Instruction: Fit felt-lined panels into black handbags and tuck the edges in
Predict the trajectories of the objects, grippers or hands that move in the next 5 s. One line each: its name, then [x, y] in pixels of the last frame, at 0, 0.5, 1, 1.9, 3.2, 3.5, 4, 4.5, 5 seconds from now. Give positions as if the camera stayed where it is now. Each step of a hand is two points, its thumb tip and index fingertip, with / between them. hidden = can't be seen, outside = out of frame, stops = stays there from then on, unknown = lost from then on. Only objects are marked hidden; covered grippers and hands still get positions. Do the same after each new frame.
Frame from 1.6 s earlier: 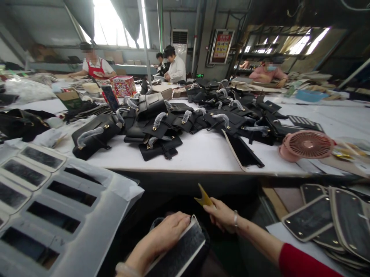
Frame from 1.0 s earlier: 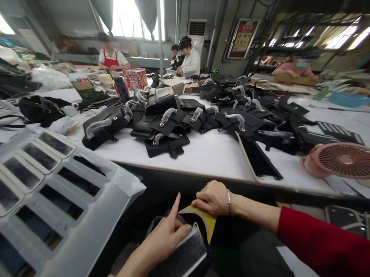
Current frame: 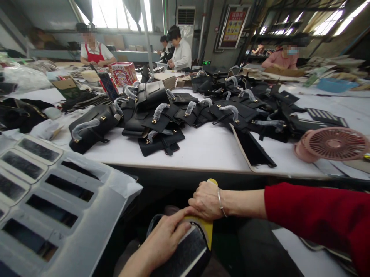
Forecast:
yellow plastic tucking tool: [207, 215] [208, 224] [210, 240] [199, 212] [183, 213] [121, 271] [105, 273] [109, 273] [117, 275]
black handbag: [184, 251] [178, 262] [172, 266] [163, 273] outside outside outside outside outside
left hand: [189, 223]/[198, 210] [190, 226]/[200, 219] unknown
right hand: [186, 209]/[197, 207] [188, 213]/[199, 214] [190, 223]/[201, 228] [190, 216]/[189, 206] [178, 213]/[185, 215] outside/[121, 255] outside outside/[102, 274] outside/[110, 274]

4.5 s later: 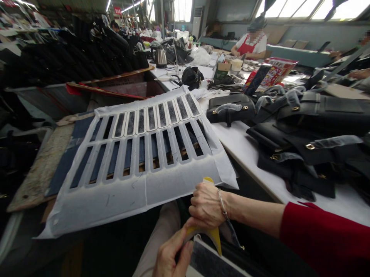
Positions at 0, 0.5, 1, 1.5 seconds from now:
yellow plastic tucking tool: [209, 223] [211, 231] [212, 234] [217, 256]
black handbag: [217, 260] [216, 265] [220, 275] outside
left hand: [192, 244]/[194, 224] [192, 244]/[193, 222] [191, 243]/[194, 222] [192, 244]/[200, 231]
right hand: [187, 224]/[201, 214] [186, 223]/[201, 220] [188, 224]/[203, 223] [193, 230]/[208, 238]

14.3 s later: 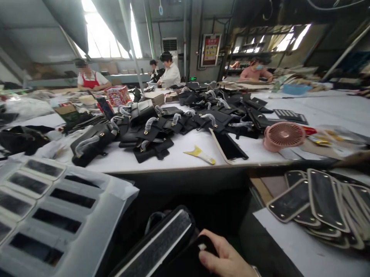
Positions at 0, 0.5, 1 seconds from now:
black base panel with metal studs: [188, 263] [158, 244] [154, 253]
right hand: [199, 256]/[198, 254] [183, 207]/[191, 215] [180, 208]/[187, 219]

